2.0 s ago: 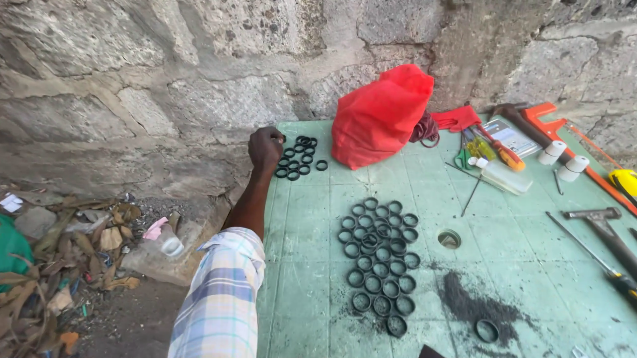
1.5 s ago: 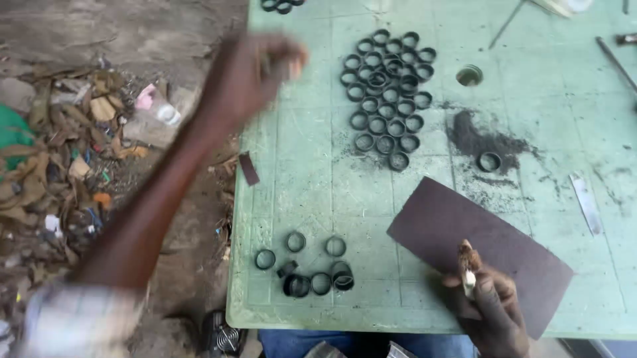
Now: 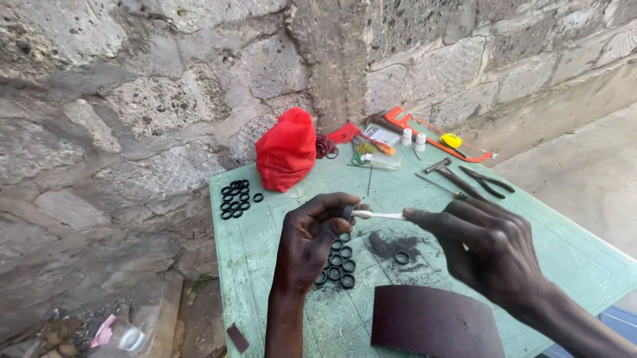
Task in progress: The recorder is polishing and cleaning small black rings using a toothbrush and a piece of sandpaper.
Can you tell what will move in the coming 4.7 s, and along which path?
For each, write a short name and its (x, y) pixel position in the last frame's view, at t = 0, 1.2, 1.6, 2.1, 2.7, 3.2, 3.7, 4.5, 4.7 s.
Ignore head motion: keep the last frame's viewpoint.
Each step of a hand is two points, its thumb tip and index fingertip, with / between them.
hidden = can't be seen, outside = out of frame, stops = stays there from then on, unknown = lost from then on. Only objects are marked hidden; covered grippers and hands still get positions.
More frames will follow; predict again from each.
white and green toothbrush: (396, 216) (379, 234) (409, 233) (403, 235) (415, 238) (397, 271) (410, 241) (421, 228) (397, 247)
small black ring: (349, 213) (341, 212) (345, 209) (354, 227) (348, 220) (346, 240) (353, 234) (335, 222) (341, 219)
left hand: (351, 222)/(354, 201) (339, 221)/(345, 203) (335, 218)/(338, 200) (358, 234)/(362, 211) (352, 225)/(350, 204) (359, 238)/(358, 218) (364, 238)/(362, 217) (346, 227)/(336, 206) (350, 220)/(343, 201)
right hand: (440, 234)/(409, 215) (411, 249)/(395, 232) (439, 247)/(411, 257) (429, 250)/(420, 228) (446, 250)/(421, 256) (429, 270)/(418, 275) (434, 256)/(425, 248) (438, 253)/(428, 256) (426, 259)/(420, 268)

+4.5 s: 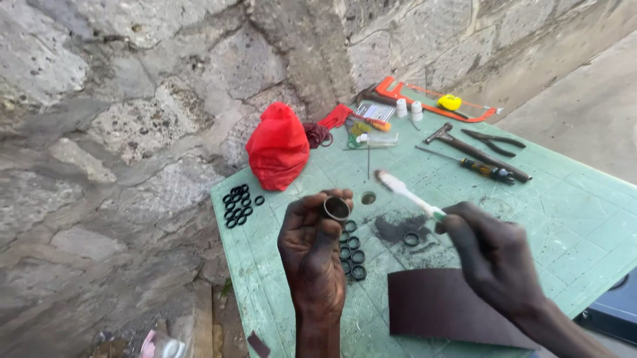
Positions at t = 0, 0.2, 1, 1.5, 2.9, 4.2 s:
white and green toothbrush: (423, 205) (401, 228) (410, 222) (412, 233) (433, 221) (428, 228)
small black ring: (336, 208) (343, 204) (371, 210) (358, 211) (356, 202) (372, 217)
left hand: (334, 221)/(323, 199) (338, 213)/(330, 191) (362, 216)/(367, 194) (354, 219)/(347, 194) (346, 213)/(343, 205) (364, 222)/(368, 201)
right hand: (444, 229)/(435, 233) (433, 238)/(428, 247) (439, 239)/(435, 253) (448, 247)/(452, 277) (469, 238)/(467, 265) (482, 248)/(459, 223)

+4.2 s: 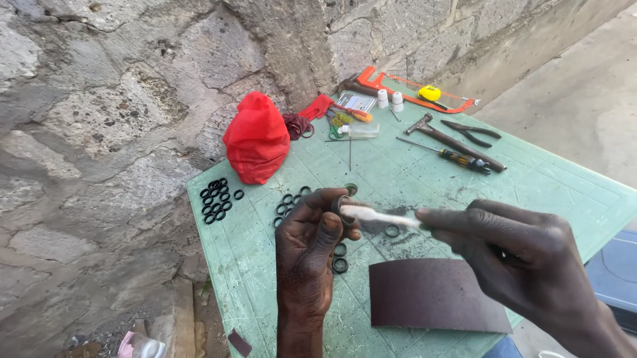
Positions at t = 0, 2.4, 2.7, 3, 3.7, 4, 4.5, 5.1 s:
white and green toothbrush: (400, 220) (540, 250) (521, 282) (511, 291) (436, 276) (371, 276) (378, 286) (380, 281)
small black ring: hidden outside outside outside (332, 261) (345, 270) (339, 264) (342, 271)
left hand: (336, 215)/(341, 194) (266, 276)/(267, 262) outside outside (313, 274)/(330, 256) (327, 275)/(347, 264) (338, 280)/(334, 258) (339, 286)/(338, 262)
right hand: (452, 238)/(430, 214) (570, 271)/(553, 270) (557, 301)/(531, 294) (555, 319)/(520, 307) (468, 293)/(458, 269) (401, 278)/(380, 277) (398, 293)/(401, 295) (409, 285)/(391, 279)

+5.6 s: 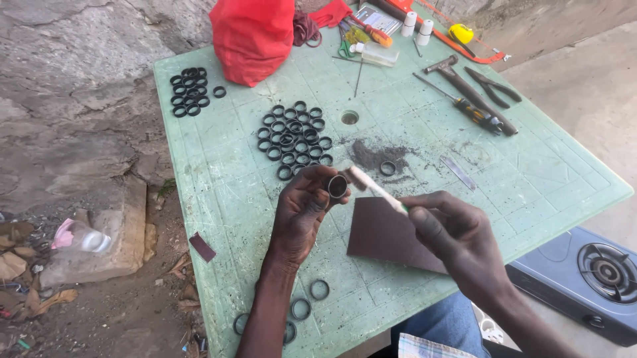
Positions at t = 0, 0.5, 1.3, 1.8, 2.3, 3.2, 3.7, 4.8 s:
white and green toothbrush: (389, 200) (385, 200) (376, 211) (376, 208) (376, 226) (362, 222) (353, 222) (395, 205)
small black ring: (337, 186) (339, 193) (340, 188) (332, 191) (326, 193) (331, 190) (327, 189) (321, 187)
left hand: (327, 192)/(333, 173) (325, 195)/(342, 179) (334, 199)/(335, 184) (322, 196)/(321, 177) (327, 206)/(324, 184) (321, 195)/(331, 178) (319, 194)/(325, 174) (317, 198)/(316, 167)
right hand: (415, 217)/(401, 210) (417, 217)/(406, 206) (396, 229)/(387, 212) (407, 230)/(391, 208) (408, 232)/(385, 237) (381, 241)/(373, 224) (374, 244)/(367, 225) (425, 227)/(420, 208)

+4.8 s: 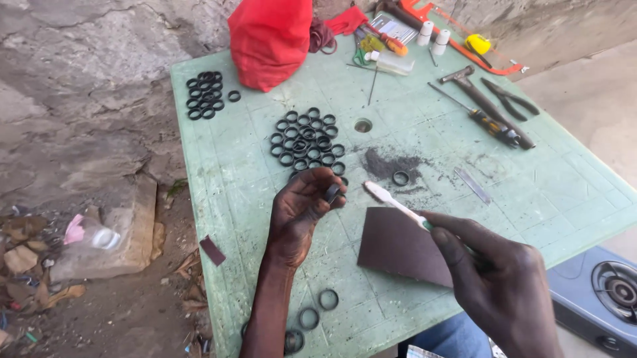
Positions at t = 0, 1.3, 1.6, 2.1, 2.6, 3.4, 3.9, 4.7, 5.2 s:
white and green toothbrush: (408, 213) (403, 205) (391, 206) (372, 209) (360, 205) (368, 201) (346, 211) (344, 215) (376, 213)
small black ring: (332, 193) (337, 195) (316, 196) (311, 195) (318, 191) (312, 192) (308, 191) (304, 185) (279, 167)
left hand: (330, 203)/(329, 172) (336, 211)/(331, 173) (315, 213)/(316, 185) (314, 212)/(307, 186) (312, 202)/(318, 186) (304, 207)/(308, 185) (297, 207)/(305, 181) (299, 203)/(291, 178) (273, 180)/(273, 155)
right hand: (438, 237)/(433, 218) (426, 229)/(425, 208) (411, 234)/(408, 215) (393, 229)/(389, 210) (382, 222)/(377, 200) (390, 219)/(379, 208) (366, 230)/(361, 213) (365, 231)/(364, 216) (400, 230)/(378, 222)

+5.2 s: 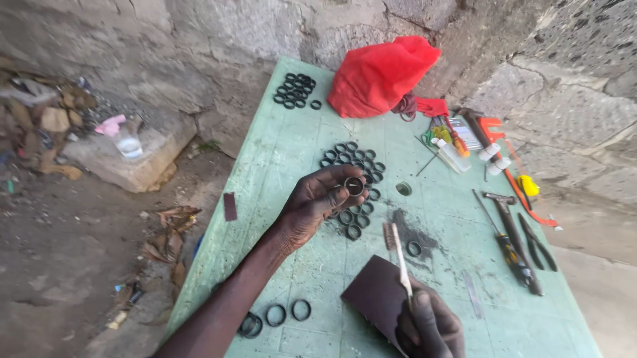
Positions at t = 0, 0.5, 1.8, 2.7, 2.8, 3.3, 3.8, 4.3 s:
white and green toothbrush: (404, 272) (417, 279) (464, 325) (415, 304) (403, 307) (427, 303) (389, 313) (418, 305)
small black ring: (354, 186) (293, 116) (305, 111) stops
small black ring: hidden (249, 300) (325, 261) (378, 267) (377, 265) (376, 273) (370, 272) (369, 271)
left hand: (349, 193)/(357, 174) (299, 117)/(294, 117) (319, 269)/(328, 251) (390, 274)/(393, 263) (391, 277)/(393, 261) stops
right hand: (419, 299)/(400, 281) (434, 305)/(422, 293) (481, 354)/(467, 332) (430, 329)/(425, 309) (422, 333)/(415, 318) (439, 329)/(436, 307) (410, 332)/(395, 330) (437, 339)/(432, 311)

